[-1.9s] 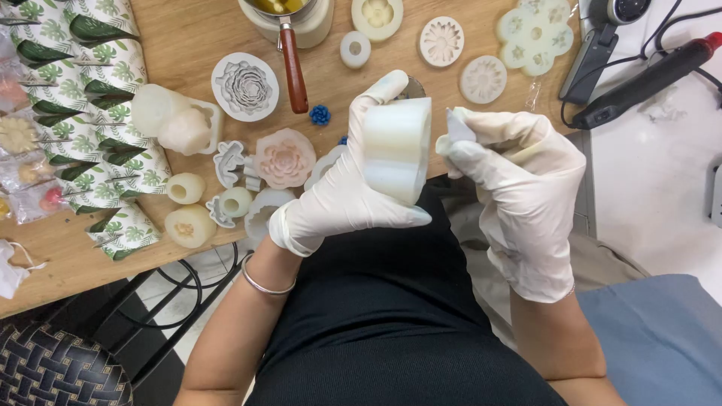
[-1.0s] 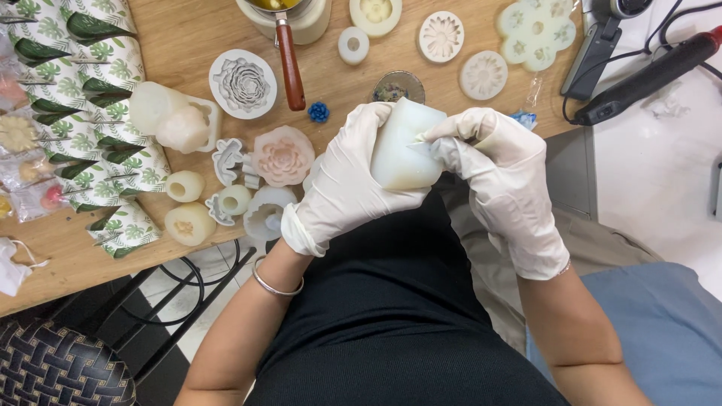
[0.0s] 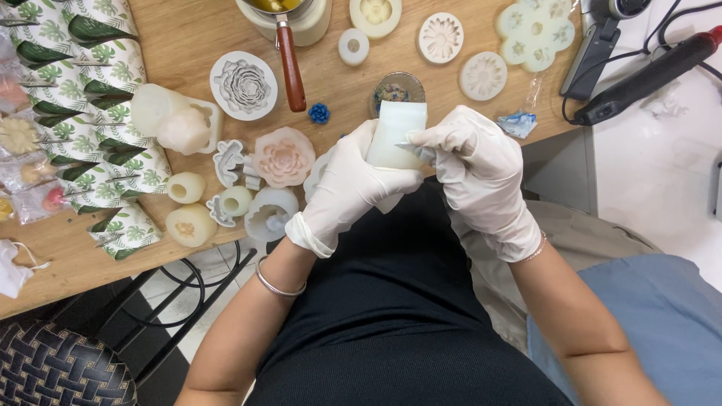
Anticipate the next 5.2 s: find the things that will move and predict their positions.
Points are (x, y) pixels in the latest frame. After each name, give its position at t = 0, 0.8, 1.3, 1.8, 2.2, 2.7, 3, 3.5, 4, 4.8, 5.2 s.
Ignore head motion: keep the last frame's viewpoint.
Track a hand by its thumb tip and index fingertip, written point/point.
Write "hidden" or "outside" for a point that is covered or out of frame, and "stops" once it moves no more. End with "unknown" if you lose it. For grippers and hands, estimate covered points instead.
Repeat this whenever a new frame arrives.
white translucent silicone mold: (398, 136) (405, 142) (399, 148) (362, 146) (260, 178) (253, 190) (248, 184) (283, 161) (355, 165) (416, 164) (434, 160)
small metal blade: (410, 147) (416, 136) (410, 154) (422, 119) (330, 91) (344, 93) (354, 94) (373, 97) (353, 144) (420, 151) (444, 166)
left hand: (415, 181)/(407, 134) (434, 195)/(390, 74) (417, 188)/(398, 111) (381, 186)/(360, 103) (277, 205)/(285, 183) (269, 219)/(266, 188) (275, 220)/(269, 172) (321, 215)/(289, 100) (374, 211)/(363, 106) (434, 203)/(424, 124) (450, 213)/(453, 133)
right hand: (428, 137)/(416, 138) (434, 131)/(429, 132) (425, 146)/(418, 148) (426, 124)/(426, 115) (341, 86)/(340, 81) (301, 28)/(297, 32) (284, 30)/(296, 35) (375, 110)/(376, 99) (360, 151)/(369, 135) (439, 146)/(438, 138) (469, 160)/(471, 152)

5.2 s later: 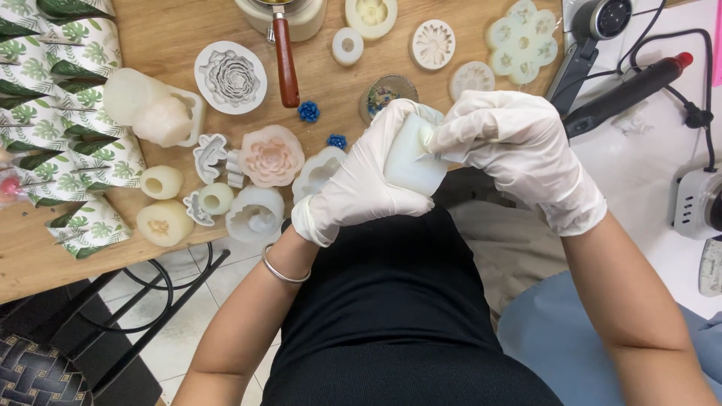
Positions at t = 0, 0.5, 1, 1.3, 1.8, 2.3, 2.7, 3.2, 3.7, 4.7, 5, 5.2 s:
white translucent silicone mold: (415, 152) (405, 135) (366, 121) (368, 127) (397, 118) (412, 105) (405, 97) (394, 100) (419, 115) (408, 107) stops
small metal blade: (426, 157) hidden hidden hidden (421, 126) (433, 124) (425, 138) (439, 118) (457, 93) (455, 113) (459, 110) (461, 108)
left hand: (429, 204)/(434, 126) (418, 189)/(434, 117) (391, 165)/(377, 94) (390, 167)/(374, 98) (414, 157)/(399, 85) (431, 153)/(427, 85) (426, 144)/(410, 65) (422, 160)/(394, 62) (440, 149)/(420, 86) (423, 129)/(402, 83) (427, 128)/(405, 82) (427, 126)/(406, 73)
right hand: (450, 152)/(453, 144) (459, 148)/(438, 141) (418, 136)/(413, 129) (426, 142)/(424, 132) (444, 128)/(438, 123) (454, 121)/(449, 117) (436, 142)/(434, 132) (416, 170)/(415, 163) (470, 94)/(464, 80) (465, 124)/(472, 111) (439, 124)/(452, 128) (450, 128)/(465, 124)

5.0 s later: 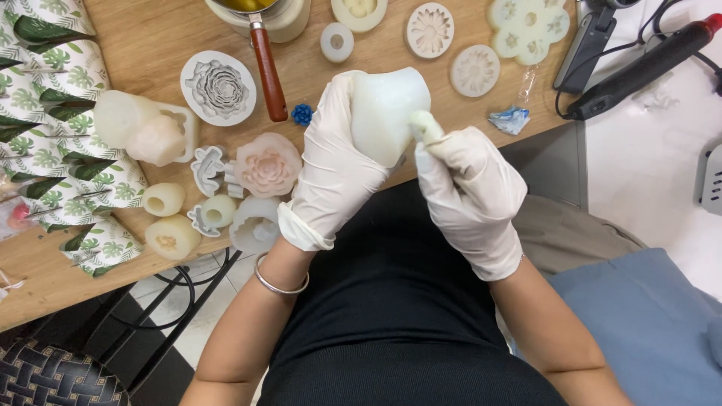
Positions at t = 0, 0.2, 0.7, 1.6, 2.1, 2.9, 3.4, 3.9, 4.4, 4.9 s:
white translucent silicone mold: (389, 114) (394, 116) (409, 123) (389, 107) (389, 109) (396, 110) (396, 108) (403, 114) (399, 115) (392, 126)
small metal blade: (442, 119) (445, 115) (452, 106) (443, 111) (444, 115) (451, 110) (415, 131) (410, 145) (438, 103) (395, 132)
left hand: (411, 136)/(383, 90) (411, 134)/(384, 79) (434, 162)/(374, 63) (429, 140)/(351, 74) (426, 139)/(350, 74) (429, 141)/(360, 75) (418, 133)/(360, 72) (413, 134)/(370, 80) (429, 142)/(370, 70) (433, 153)/(373, 80)
right hand: (420, 137)/(434, 141) (431, 142)/(446, 138) (463, 110)/(469, 104) (454, 121)/(466, 113) (454, 128)/(452, 110) (460, 116)/(459, 107) (424, 145)/(422, 139) (422, 155)/(417, 151) (448, 104)/(451, 93) (406, 125)/(405, 123)

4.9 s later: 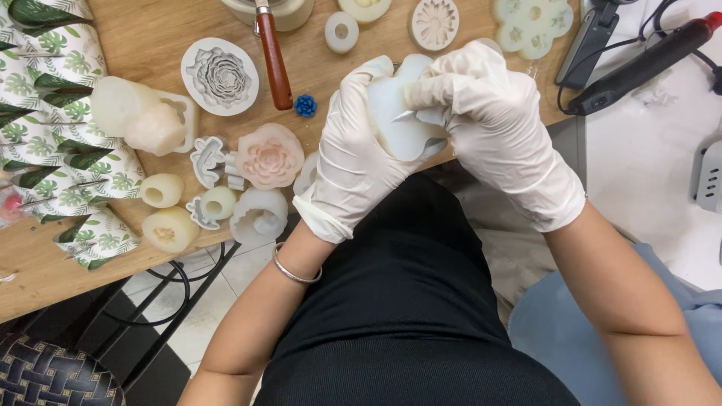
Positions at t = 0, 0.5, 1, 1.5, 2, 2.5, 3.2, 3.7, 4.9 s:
white translucent silicone mold: (402, 109) (400, 112) (396, 98) (382, 96) (385, 76) (358, 125) (372, 121) (388, 121) (411, 137)
small metal blade: (405, 115) (406, 134) (407, 113) (392, 130) (420, 111) (411, 91) (421, 107) (473, 99) (440, 102)
left hand: (442, 138)/(384, 61) (439, 142)/(384, 68) (438, 126)/(372, 58) (402, 120)/(358, 69) (415, 101)/(350, 44) (388, 150)/(332, 101) (391, 145)/(349, 95) (412, 149)/(364, 87) (441, 156)/(394, 89)
right hand: (416, 108)/(416, 104) (429, 130)/(411, 126) (433, 104)/(432, 114) (409, 130)/(410, 131) (427, 113)/(433, 103) (418, 101)/(431, 92) (440, 120)/(432, 108) (484, 107)/(482, 84) (451, 103)/(451, 89)

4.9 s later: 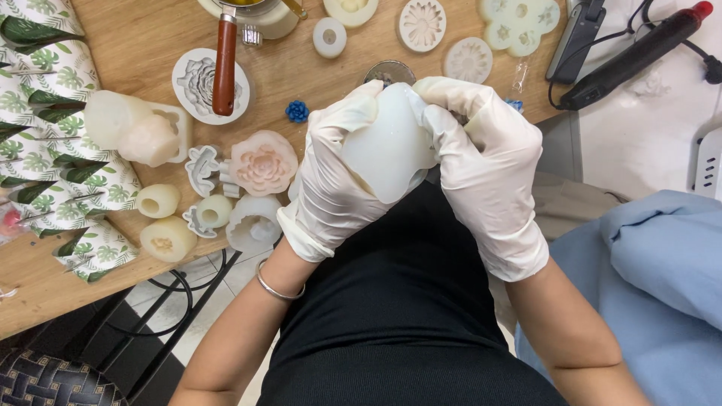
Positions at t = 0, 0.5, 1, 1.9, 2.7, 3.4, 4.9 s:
white translucent silicone mold: (389, 143) (398, 144) (396, 136) (396, 131) (399, 120) (406, 115) (408, 141)
small metal blade: (416, 107) (413, 112) (417, 108) (406, 112) (416, 102) (401, 115) (396, 138)
left hand: (423, 160)/(368, 97) (416, 152)/(387, 94) (423, 157)/(382, 101) (416, 150)/(389, 97) (427, 139)/(384, 87) (419, 126)/(392, 78) (429, 169)/(407, 100)
right hand: (427, 108)/(426, 94) (428, 109)/(419, 95) (424, 105)/(421, 98) (418, 107)/(406, 100) (418, 100)/(419, 88) (411, 116)/(409, 99) (425, 135)/(400, 130)

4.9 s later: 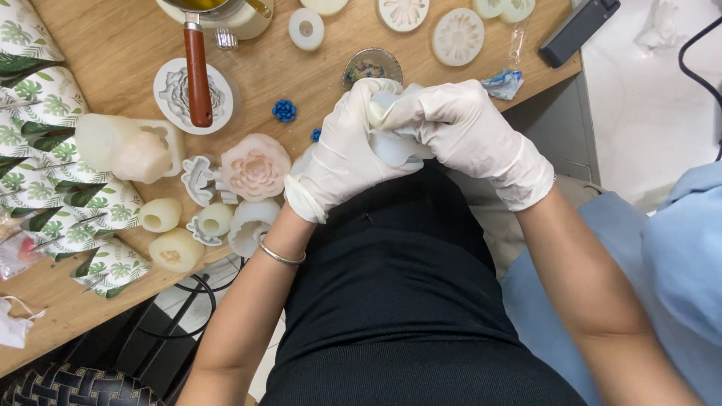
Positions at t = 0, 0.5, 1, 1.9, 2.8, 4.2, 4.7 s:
white translucent silicone mold: (397, 133) (371, 130) (352, 131) (344, 81) (345, 102) (389, 143) (390, 137)
small metal blade: (384, 131) (404, 62) (401, 99) hidden (419, 105) (392, 120) (392, 118)
left hand: (421, 160)/(393, 90) (392, 173)/(354, 90) (377, 176)/(333, 99) (382, 117)/(318, 56) (295, 89)/(364, 90) (348, 103)/(411, 133) (359, 103)/(404, 125)
right hand: (414, 126)/(386, 123) (409, 74)/(412, 49) (417, 110)/(414, 105) (420, 115)/(416, 101) (423, 115)/(426, 93) (400, 121)/(388, 108) (407, 119)/(390, 106)

